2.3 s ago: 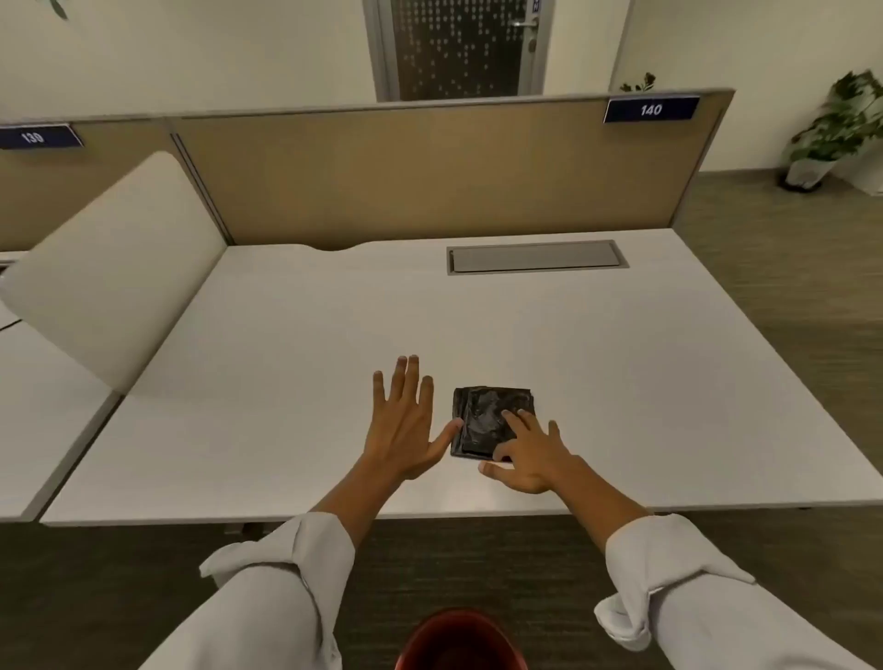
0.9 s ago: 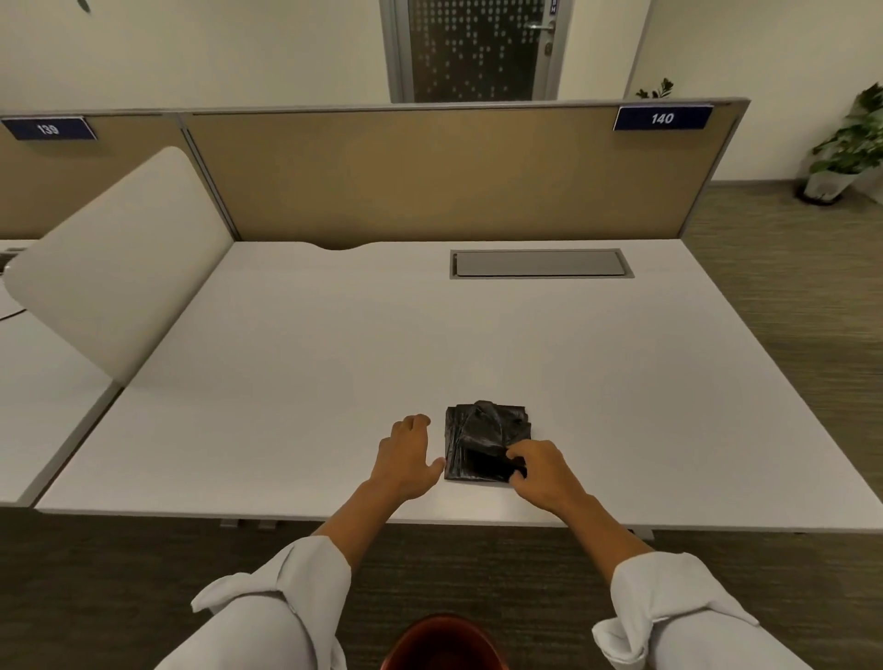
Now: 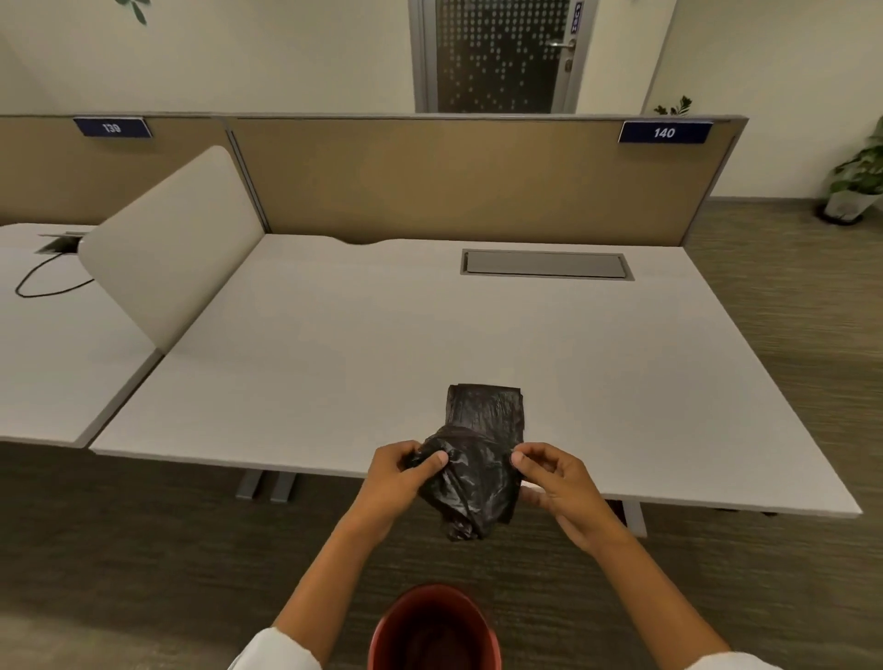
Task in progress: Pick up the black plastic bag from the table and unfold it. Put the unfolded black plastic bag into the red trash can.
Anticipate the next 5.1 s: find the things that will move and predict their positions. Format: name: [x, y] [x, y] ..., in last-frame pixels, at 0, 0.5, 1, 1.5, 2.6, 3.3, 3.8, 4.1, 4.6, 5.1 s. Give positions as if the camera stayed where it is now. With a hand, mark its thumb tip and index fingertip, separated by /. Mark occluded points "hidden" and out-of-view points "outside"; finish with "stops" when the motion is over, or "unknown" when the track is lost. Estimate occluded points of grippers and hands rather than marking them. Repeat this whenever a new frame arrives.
black plastic bag: [472, 479] [450, 561] [444, 571] [419, 574] [396, 601] [411, 604] [436, 571] [438, 564] [441, 571] [424, 604]
left hand: [446, 455]/[439, 470] [445, 516]/[452, 529] [433, 575]/[438, 536] [439, 555]/[425, 572] [397, 545]/[380, 546] [356, 538]/[367, 548] [410, 555]/[416, 563] [408, 552]/[429, 544] [377, 541]/[393, 528] [322, 558]/[345, 573]
right hand: [512, 460]/[508, 456] [458, 585]/[450, 563] [465, 564]/[458, 549] [470, 530]/[467, 512] [458, 555]/[469, 528] [476, 559]/[467, 553] [440, 528]/[478, 506] [443, 561]/[475, 485] [499, 581]/[495, 504] [506, 593]/[500, 592]

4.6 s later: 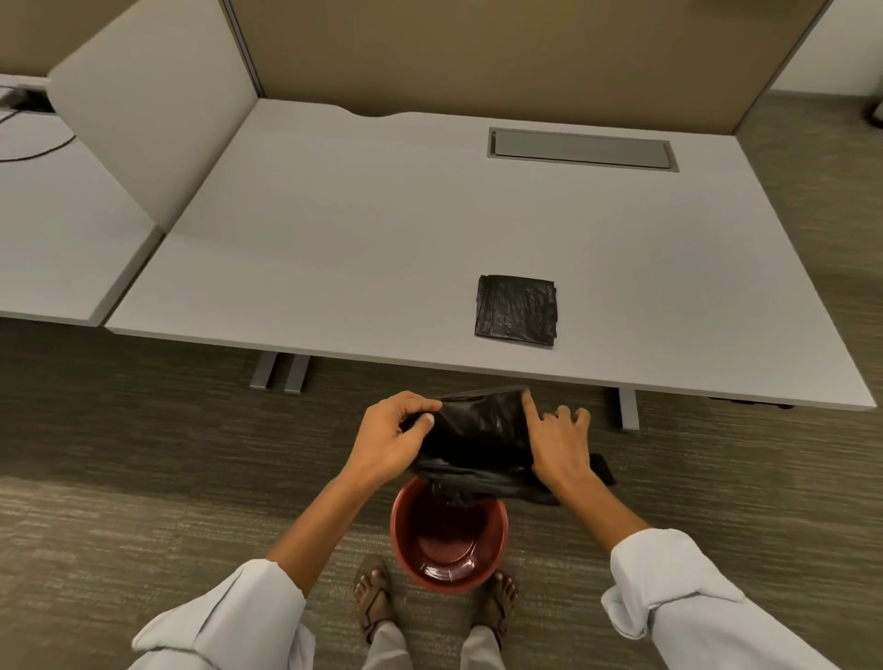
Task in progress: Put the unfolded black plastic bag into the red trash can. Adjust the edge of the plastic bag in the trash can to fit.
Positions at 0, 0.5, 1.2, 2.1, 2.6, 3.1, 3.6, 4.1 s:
black plastic bag: [483, 445] [467, 472] [464, 479] [449, 505] [445, 503] [449, 492] [450, 503] [449, 525]
left hand: [426, 415]/[441, 404] [366, 432]/[391, 444] [384, 471]/[393, 432] [389, 521]/[395, 471] [400, 504]/[398, 471] [403, 500]/[412, 461] [407, 498]/[408, 484] [388, 534]/[397, 517]
right hand: [531, 456]/[531, 389] [539, 465]/[536, 464] [542, 465]/[529, 446] [502, 486]/[501, 474] [497, 511]/[492, 468] [497, 498]/[491, 460] [501, 516]/[496, 496] [504, 580]/[505, 566]

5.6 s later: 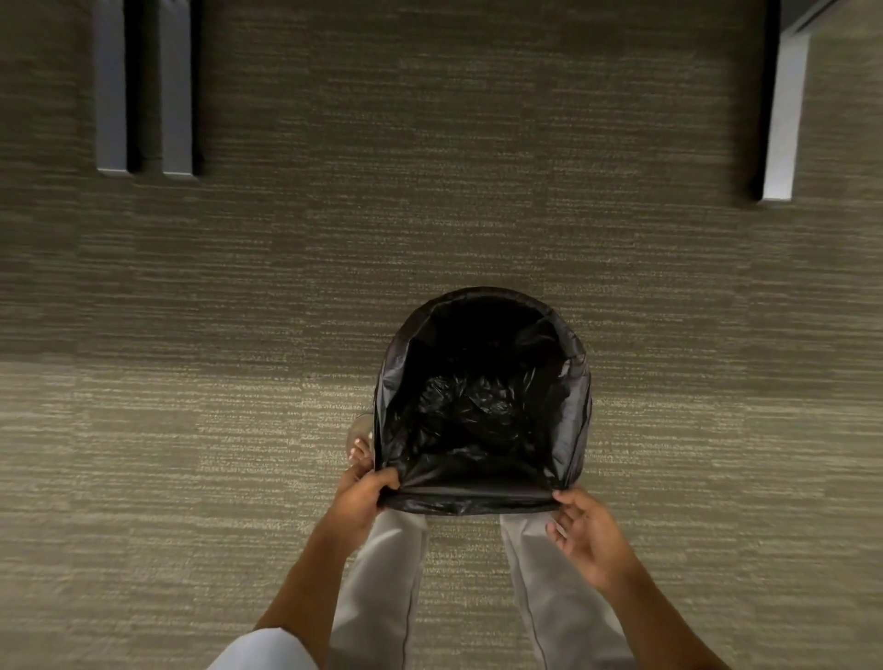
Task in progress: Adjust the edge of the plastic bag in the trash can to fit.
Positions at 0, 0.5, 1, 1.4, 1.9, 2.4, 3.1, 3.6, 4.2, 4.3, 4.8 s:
black plastic bag: [481, 403] [482, 402] [482, 389] [483, 390] [482, 388] [483, 387] [488, 391] [485, 390] [488, 391] [486, 394] [494, 388]
red trash can: [481, 406] [481, 406] [481, 406] [481, 406] [481, 406] [481, 406] [481, 406] [481, 406] [481, 406] [481, 406] [500, 389]
left hand: [398, 488]/[402, 469] [399, 507]/[403, 475] [403, 471]/[388, 454] [376, 419]/[393, 430] [384, 422]/[398, 413] [377, 396]/[398, 398] [384, 417]/[400, 411] [370, 401]/[399, 403] [370, 398]/[391, 409] [366, 388]/[379, 398] [374, 345]/[389, 372]
right hand: [552, 499]/[559, 491] [549, 499]/[558, 495] [551, 481]/[550, 471] [578, 439]/[566, 438] [586, 439]/[568, 422] [587, 411]/[569, 408] [591, 397]/[568, 403] [595, 412]/[569, 411] [596, 400]/[558, 399] [591, 401]/[567, 407] [569, 421]/[577, 416]

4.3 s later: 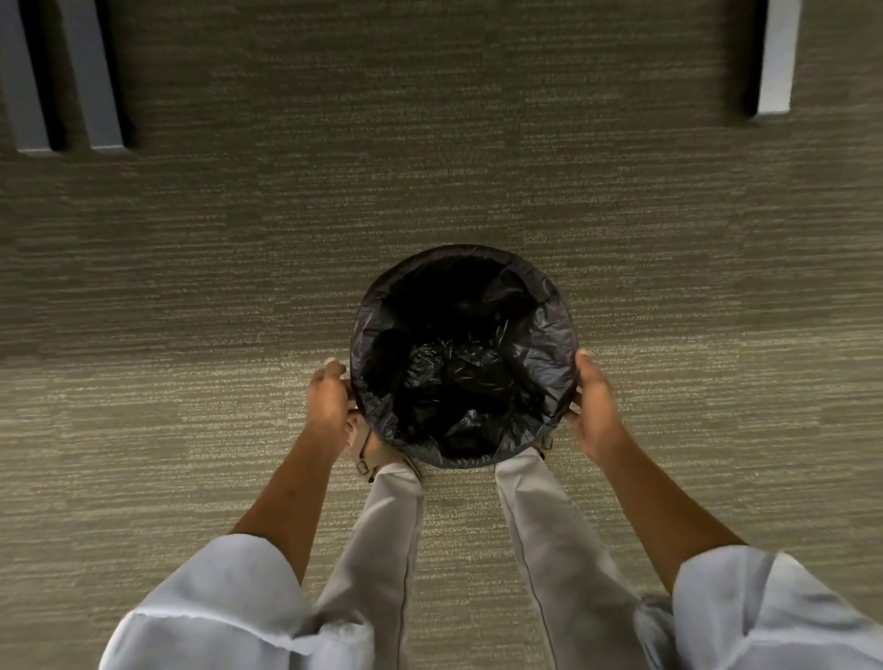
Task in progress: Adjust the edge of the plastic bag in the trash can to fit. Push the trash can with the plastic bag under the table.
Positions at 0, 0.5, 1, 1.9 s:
black plastic bag: [464, 358] [472, 351] [618, 301] [824, 144]
red trash can: [464, 359] [473, 353] [625, 302] [834, 144]
left hand: [336, 365]/[353, 373] [335, 318]/[358, 345] [507, 195]/[521, 236] [663, 148]/[630, 176]
right hand: [575, 356]/[550, 363] [554, 378]/[562, 372] [708, 367]/[720, 368] [806, 228]/[756, 255]

